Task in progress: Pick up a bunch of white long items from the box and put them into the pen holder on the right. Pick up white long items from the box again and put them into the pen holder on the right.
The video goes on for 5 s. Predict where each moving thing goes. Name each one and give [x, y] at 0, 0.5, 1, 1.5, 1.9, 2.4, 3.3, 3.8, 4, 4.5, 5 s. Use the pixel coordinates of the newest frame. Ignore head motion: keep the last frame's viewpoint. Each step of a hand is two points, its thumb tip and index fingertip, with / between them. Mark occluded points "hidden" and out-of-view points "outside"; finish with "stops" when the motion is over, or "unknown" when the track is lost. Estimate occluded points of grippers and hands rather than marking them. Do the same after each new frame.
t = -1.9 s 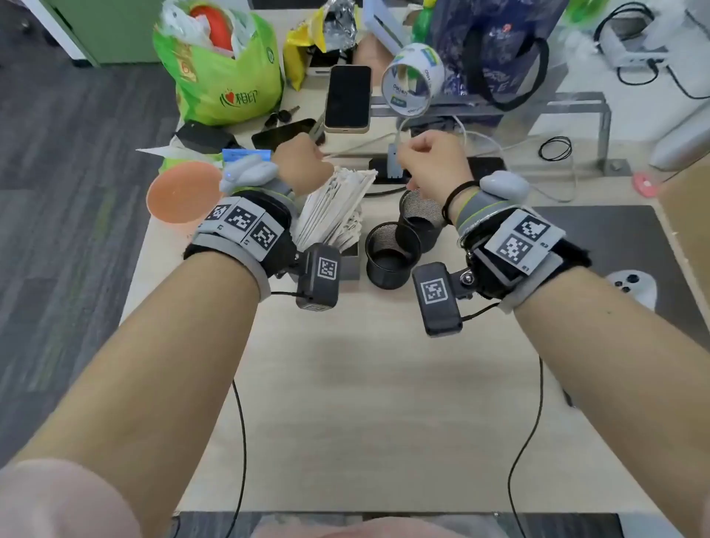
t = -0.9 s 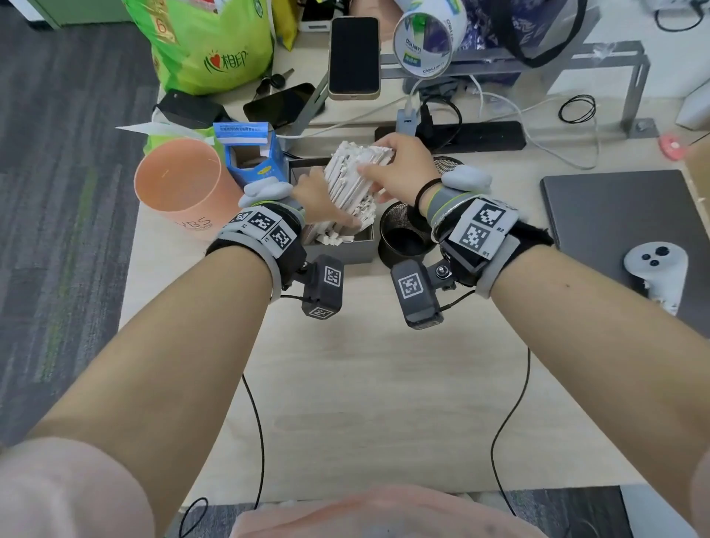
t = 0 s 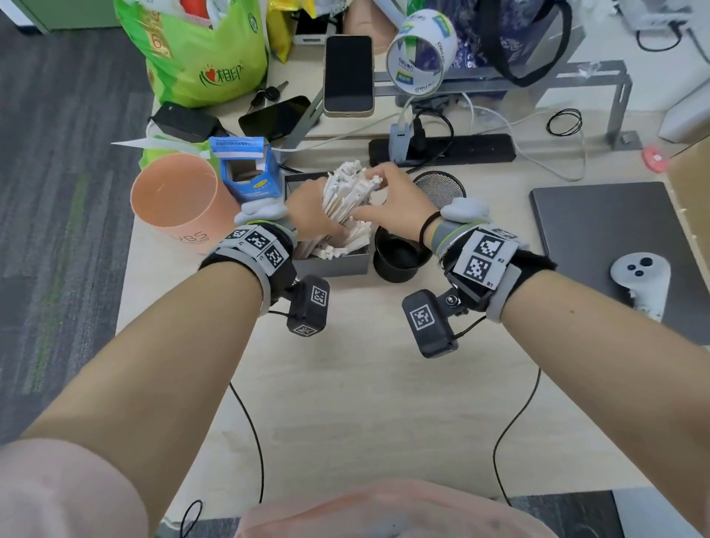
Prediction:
bunch of white wrapped straws: [346, 197] [333, 194] [308, 193] [303, 201] [318, 204] [301, 197] [342, 137] [442, 148] [449, 177] [445, 173] [445, 173]
left hand: [349, 235]/[334, 205] [331, 217]/[323, 184] [331, 198]/[310, 188] [323, 213]/[309, 212] [325, 230]/[314, 212] [321, 204]/[300, 201] [360, 121]/[336, 137] [464, 137]/[447, 149] [470, 180]/[440, 148] [417, 164]/[417, 169] [331, 235]/[305, 241]
right hand: [355, 211]/[367, 178] [350, 195]/[353, 158] [343, 196]/[346, 158] [350, 209]/[349, 170] [337, 202]/[344, 170] [337, 184]/[343, 164] [397, 181]/[400, 149] [486, 172]/[484, 151] [480, 184]/[480, 161] [463, 171]/[471, 151] [396, 182]/[392, 172]

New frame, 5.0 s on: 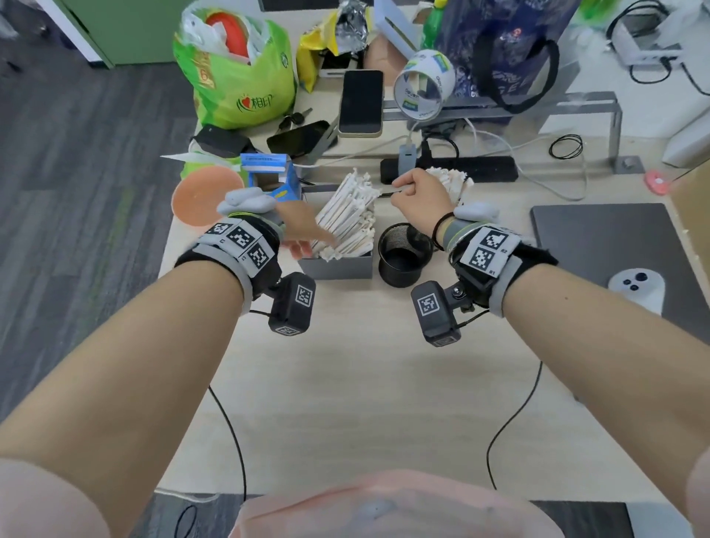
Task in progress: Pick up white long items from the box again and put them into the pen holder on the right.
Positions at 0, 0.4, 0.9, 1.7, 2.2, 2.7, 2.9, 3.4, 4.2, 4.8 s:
bunch of white wrapped straws: hidden hidden hidden hidden [360, 205] [351, 202] [339, 199] [331, 203] [335, 198] [330, 160]
left hand: [336, 238]/[314, 243] [347, 244]/[345, 252] [354, 228]/[326, 197] [355, 227]/[294, 184] [360, 242]/[335, 198] [353, 226]/[342, 211] [357, 215]/[341, 199] [341, 217]/[328, 216] [350, 207]/[326, 205] [346, 161]/[327, 173]
right hand: [396, 193]/[393, 185] [383, 203]/[382, 194] [368, 209]/[377, 194] [362, 200]/[380, 184] [364, 217]/[369, 200] [364, 212]/[373, 185] [361, 210]/[374, 180] [362, 209]/[374, 179] [372, 211]/[371, 194] [385, 185]/[377, 166]

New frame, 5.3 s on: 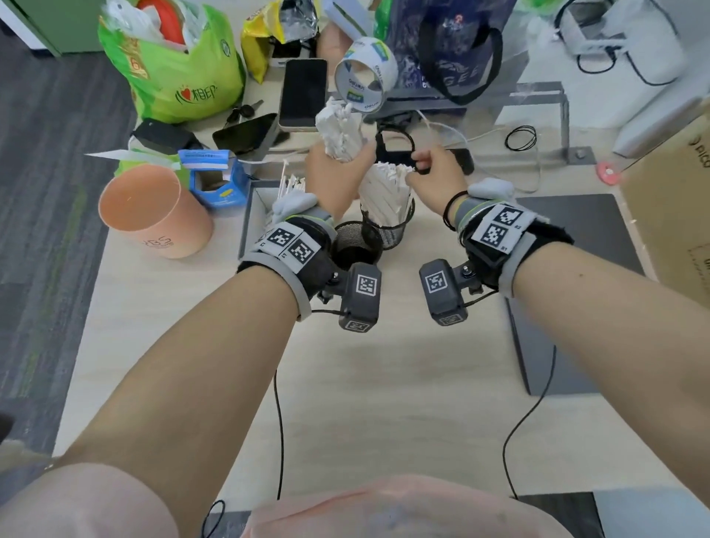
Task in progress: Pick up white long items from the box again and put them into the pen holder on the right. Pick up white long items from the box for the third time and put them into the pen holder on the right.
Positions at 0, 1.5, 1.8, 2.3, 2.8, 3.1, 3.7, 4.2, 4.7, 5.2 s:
bunch of white wrapped straws: [344, 144] [384, 186] stops
bunch of white wrapped straws: hidden hidden hidden [307, 212] [309, 203] [296, 204] [281, 199] [278, 213] [248, 192] [236, 171]
left hand: [372, 143]/[361, 155] [311, 178]/[307, 158] [296, 236]/[265, 214] [304, 244]/[285, 204] [308, 227]/[304, 206] [307, 228]/[297, 205] [281, 211]/[272, 199] [287, 223]/[278, 213] [263, 191]/[254, 200] [249, 156]/[233, 170]
right hand: [407, 173]/[412, 159] [388, 181]/[395, 161] [343, 197]/[338, 203] [320, 213]/[334, 197] [328, 189]/[327, 206] [310, 199]/[307, 192] [292, 213]/[314, 174] [308, 216]/[315, 181] [309, 214]/[312, 186] [304, 216]/[298, 211]

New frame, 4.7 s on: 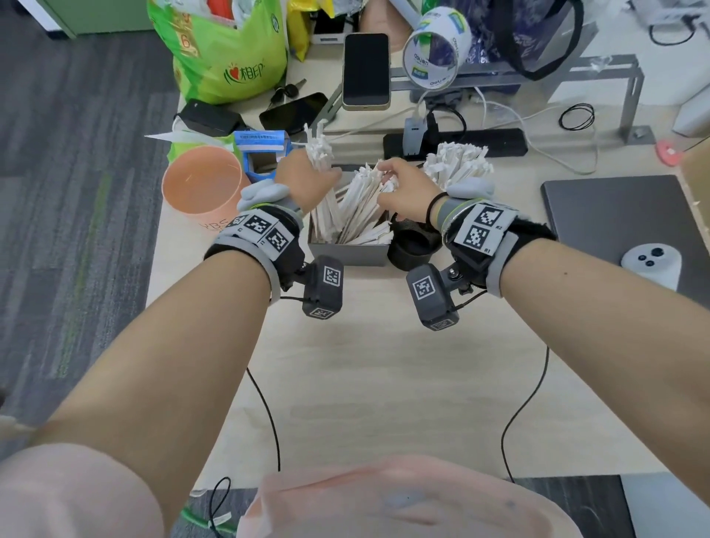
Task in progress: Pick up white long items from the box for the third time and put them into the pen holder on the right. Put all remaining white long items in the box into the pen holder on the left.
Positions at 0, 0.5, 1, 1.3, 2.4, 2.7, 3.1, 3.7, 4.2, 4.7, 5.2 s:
black mesh pen holder: [440, 211] [440, 211] [440, 211] [440, 211] [440, 211] [440, 211] [440, 211] [439, 209] [465, 193] [473, 187] [473, 187]
black mesh pen holder: [413, 244] [413, 244] [413, 244] [413, 244] [413, 244] [413, 244] [413, 244] [413, 244] [413, 244] [412, 240] [429, 234]
gray open box: [349, 217] [349, 217] [349, 217] [349, 217] [349, 217] [349, 217] [349, 217] [349, 217] [349, 217] [365, 219] [362, 233]
bunch of white wrapped straws: [321, 172] [317, 150] [371, 134] [404, 149] [453, 162] [463, 160] [475, 164] [448, 169] [478, 154] stops
left hand: [334, 171]/[327, 180] [328, 135]/[317, 149] [380, 94]/[367, 116] [417, 112]/[405, 128] [461, 171]/[443, 171] [479, 155]/[462, 123] [481, 161]/[463, 124] [425, 169]/[408, 133] [358, 187]/[344, 169] [347, 233]/[356, 244] [365, 259]/[332, 212]
right hand: [378, 194]/[378, 166] [378, 196]/[368, 192] [423, 159]/[435, 127] [425, 193]/[451, 136] [456, 162]/[456, 143] [480, 144]/[474, 140] [486, 167]/[474, 187] [464, 189]/[452, 186] [495, 179]/[485, 197] [439, 235]/[438, 237] [453, 223]/[448, 227]

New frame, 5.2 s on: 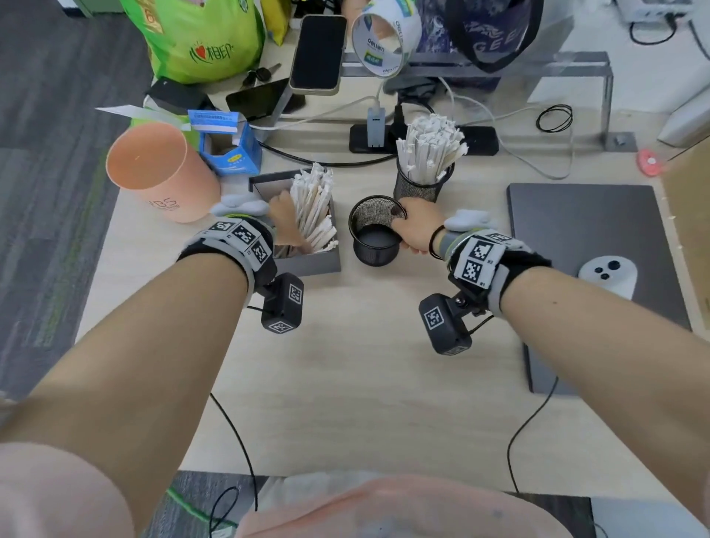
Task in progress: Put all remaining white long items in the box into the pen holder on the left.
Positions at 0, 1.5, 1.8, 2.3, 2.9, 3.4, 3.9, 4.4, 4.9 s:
bunch of white wrapped straws: [313, 207] [284, 202] [273, 196] [243, 174] [311, 164] [353, 171] [378, 208] [369, 204] [374, 204]
bunch of white wrapped straws: hidden hidden hidden [304, 224] [304, 224] [304, 224] [304, 224] [304, 224] [301, 207]
left hand: [308, 250]/[280, 200] [303, 198]/[290, 199] [291, 194]/[283, 196] [258, 162]/[247, 179] [326, 129]/[298, 138] [363, 133]/[342, 140] [399, 184]/[364, 169] [261, 187]/[261, 174] [320, 236]/[282, 210]
right hand: [397, 219]/[393, 223] [395, 222]/[399, 216] [395, 222]/[399, 216] [393, 224]/[399, 216] [393, 201]/[399, 213] [415, 193]/[416, 207] [404, 218]/[400, 206] [344, 220]/[377, 166] [373, 193]/[377, 174]

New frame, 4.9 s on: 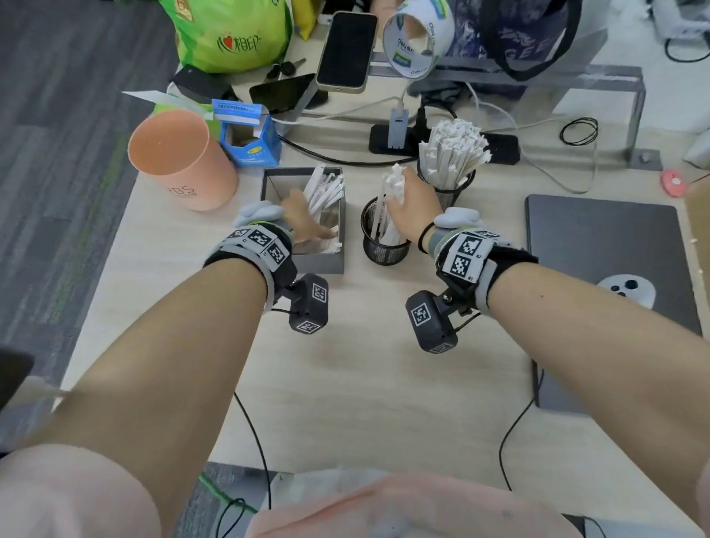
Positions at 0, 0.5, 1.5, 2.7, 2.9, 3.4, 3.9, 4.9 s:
bunch of white wrapped straws: [390, 205] [392, 205] [394, 201] [382, 206] [390, 205] [403, 205] [416, 193] [418, 198]
bunch of white wrapped straws: [321, 203] [314, 195] [318, 220] [316, 212] [315, 210] [321, 140] [386, 193] [394, 211]
left hand: [334, 234]/[297, 205] [324, 204]/[321, 207] [329, 251]/[305, 242] [320, 223]/[313, 222] [318, 220]/[307, 220] [340, 119]/[333, 128] [394, 184]/[394, 186] [355, 176]/[349, 166]
right hand: [391, 194]/[396, 175] [387, 195]/[394, 174] [395, 191]/[401, 175] [361, 212]/[376, 201] [379, 194]/[385, 188] [400, 192]/[400, 195] [407, 190]/[403, 193] [414, 192]/[412, 180]

